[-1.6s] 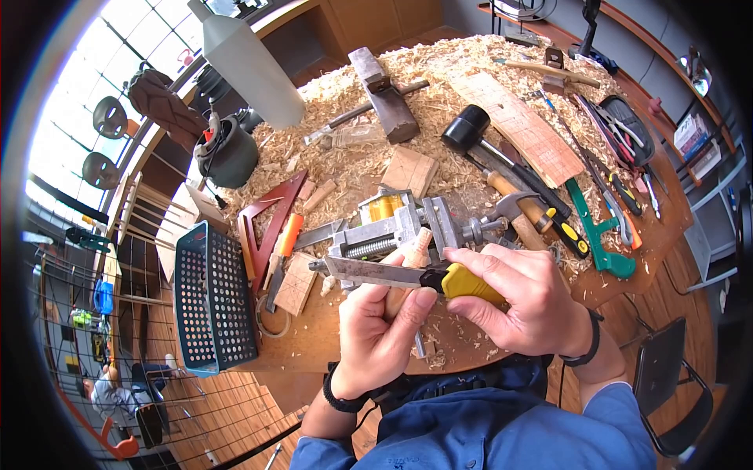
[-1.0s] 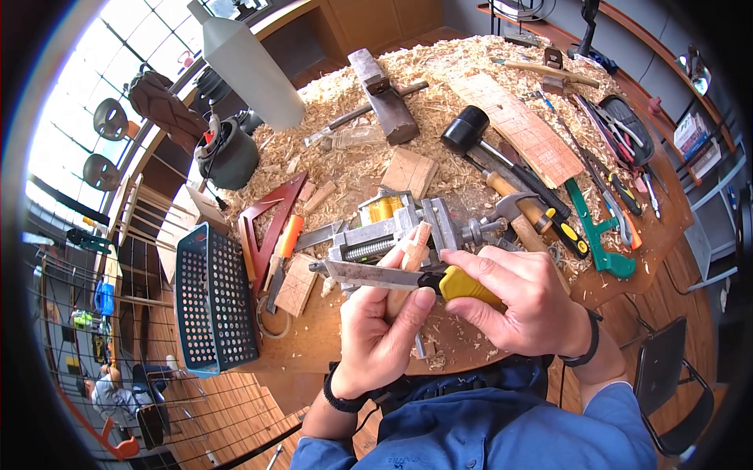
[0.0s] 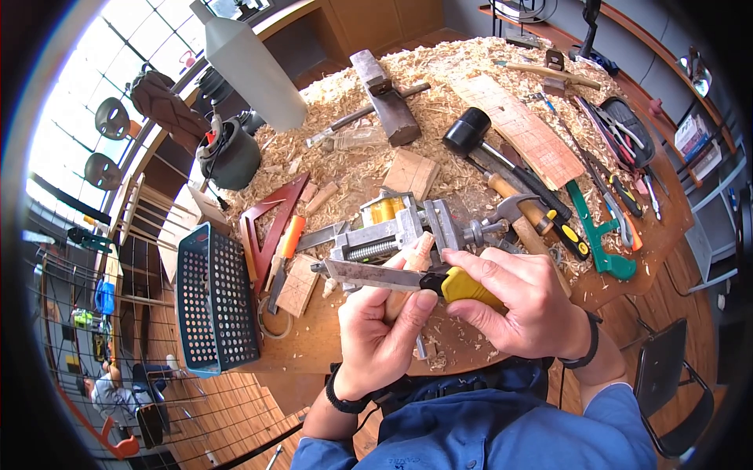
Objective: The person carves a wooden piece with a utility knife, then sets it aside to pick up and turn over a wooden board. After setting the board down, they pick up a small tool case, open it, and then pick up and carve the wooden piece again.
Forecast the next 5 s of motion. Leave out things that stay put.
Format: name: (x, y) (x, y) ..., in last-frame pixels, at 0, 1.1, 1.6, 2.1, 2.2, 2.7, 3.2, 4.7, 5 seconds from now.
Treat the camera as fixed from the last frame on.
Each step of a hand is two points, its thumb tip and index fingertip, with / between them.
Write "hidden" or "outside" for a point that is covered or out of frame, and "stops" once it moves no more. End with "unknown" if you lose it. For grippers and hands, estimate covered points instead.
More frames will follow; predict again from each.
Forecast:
yellow utility knife: (440, 283) (426, 283) (453, 275) (442, 268) stops
small carved wooden stick: (411, 269) (397, 275) (382, 266) (387, 264) (388, 265) (385, 265) (385, 263) (382, 263) (373, 260)
left hand: (432, 299)/(418, 251) (417, 295)/(404, 243) (393, 290)/(392, 232) (396, 293)/(399, 239) (396, 292)/(397, 237) (394, 291)/(398, 240) (390, 292)/(397, 238) (392, 287)/(385, 234) (381, 285)/(382, 233)
right hand: (452, 314)/(450, 254) (453, 311)/(445, 257) (475, 314)/(459, 274) (470, 292)/(456, 261) (467, 297)/(455, 262) stops

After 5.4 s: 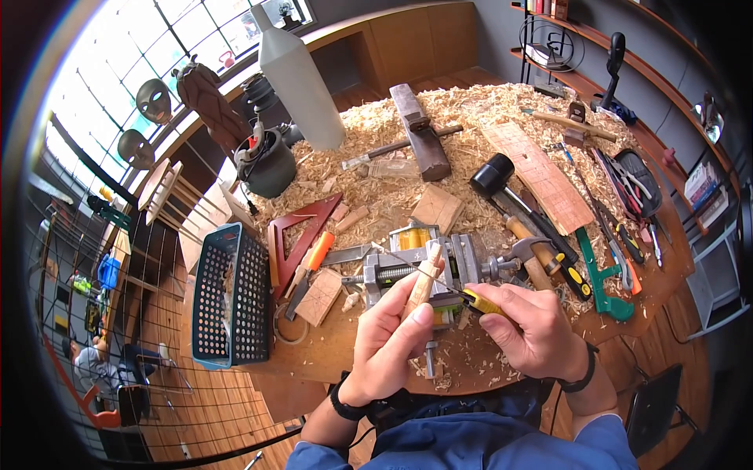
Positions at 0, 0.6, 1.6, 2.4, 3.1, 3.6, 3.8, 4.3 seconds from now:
yellow utility knife: (466, 296) (458, 293) (462, 294) (454, 294) (451, 300) stops
left hand: (427, 306)/(432, 261) (412, 301)/(426, 262) (388, 301)/(430, 274) (427, 302)/(439, 263) (431, 304)/(421, 254) (429, 307)/(429, 263) (432, 304)/(427, 263) (431, 301)/(430, 285)
right hand: (482, 319)/(475, 286) (477, 320)/(477, 268) (474, 326)/(480, 271) (475, 319)/(474, 270) (470, 329)/(469, 275) stops

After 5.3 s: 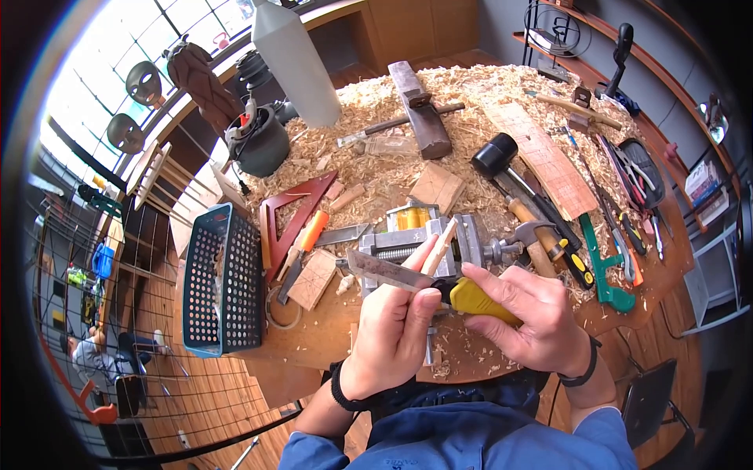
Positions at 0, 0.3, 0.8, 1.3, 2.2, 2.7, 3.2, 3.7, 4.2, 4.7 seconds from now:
left hand: (433, 294)/(435, 273) (433, 292)/(431, 255) (439, 290)/(430, 284) (442, 291)/(426, 291) (445, 288)/(426, 294) (444, 287)/(420, 297) (445, 291)/(426, 299) (444, 288)/(423, 298) (436, 290)/(425, 295) (444, 291)/(422, 302)

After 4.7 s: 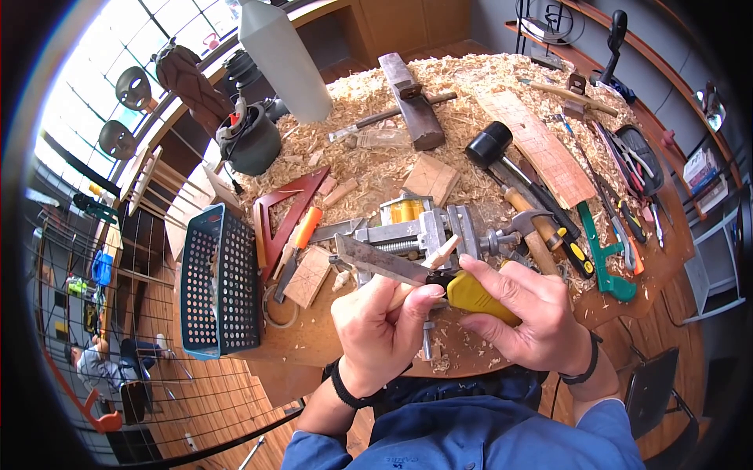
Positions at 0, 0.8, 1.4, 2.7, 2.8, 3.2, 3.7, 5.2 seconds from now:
left hand: (438, 286)/(416, 298) (439, 286)/(412, 300) (439, 284)/(412, 296) (406, 292)/(409, 253) (407, 290)/(409, 250) (408, 284)/(408, 253) (416, 294)/(408, 251) (436, 301)/(432, 246)

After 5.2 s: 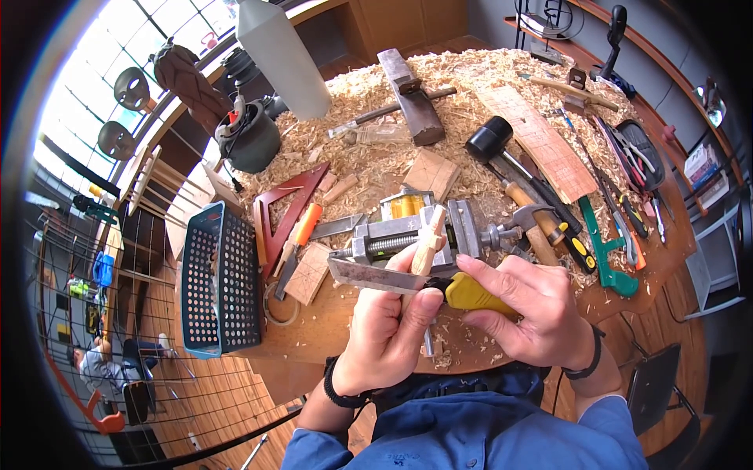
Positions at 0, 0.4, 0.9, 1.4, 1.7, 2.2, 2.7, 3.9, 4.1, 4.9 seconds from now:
yellow utility knife: (444, 288) (445, 284) (445, 286) (446, 284) (441, 287) (418, 278) (416, 275) (422, 285) (429, 288) (436, 288)
small carved wooden stick: (422, 257) (423, 260) (423, 259) (423, 256) (418, 253) (391, 243) (392, 248) (397, 248) (406, 249) (408, 249)
left hand: (437, 296)/(433, 241) (437, 297)/(443, 257) (438, 296)/(434, 244) (440, 294)/(435, 244) (424, 284)/(431, 247) (396, 268)/(411, 236) (396, 270)/(410, 235) (397, 281)/(417, 240) (414, 279)/(416, 231) (422, 286)/(425, 246)
right hand: (469, 320)/(463, 258) (468, 318)/(465, 255) (468, 321)/(465, 256) (468, 320)/(467, 256) (466, 324)/(462, 255) (474, 343)/(576, 436) (475, 363)/(526, 363) (488, 305)/(476, 250) (480, 312)/(471, 251) (473, 319)/(475, 254)

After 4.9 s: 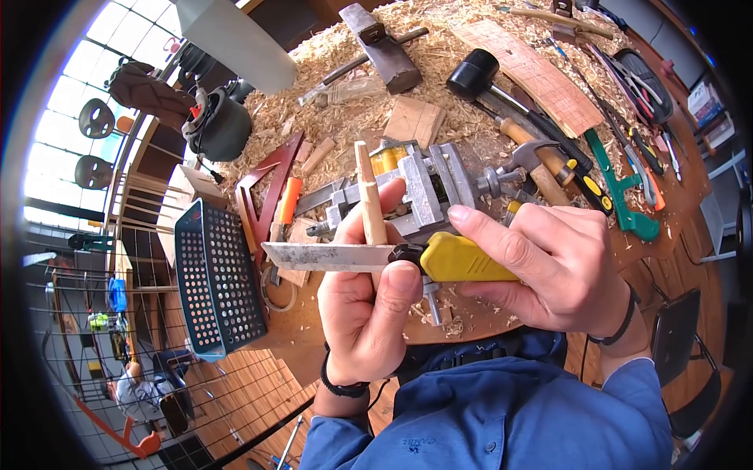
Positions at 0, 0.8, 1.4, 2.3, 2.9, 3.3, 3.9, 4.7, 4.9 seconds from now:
yellow utility knife: (419, 258) (424, 260) (422, 258) (423, 275) (424, 263) (427, 262) (427, 264) (426, 258) (426, 256)
small carved wooden stick: (372, 216) (388, 219) (384, 230) (385, 246) (387, 234) (388, 232) (387, 234) (385, 235) (390, 230)
left hand: (393, 264)/(397, 207) (410, 268)/(406, 206) (406, 271)/(404, 206) (406, 296)/(411, 223) (410, 280)/(424, 232) (414, 279)/(424, 224) (410, 282)/(418, 227) (414, 279)/(415, 221) (419, 276)/(415, 219)
right hand: (472, 292)/(462, 211) (468, 297)/(453, 217) (463, 300)/(452, 224) (469, 311)/(456, 240) (466, 303)/(454, 231) stops

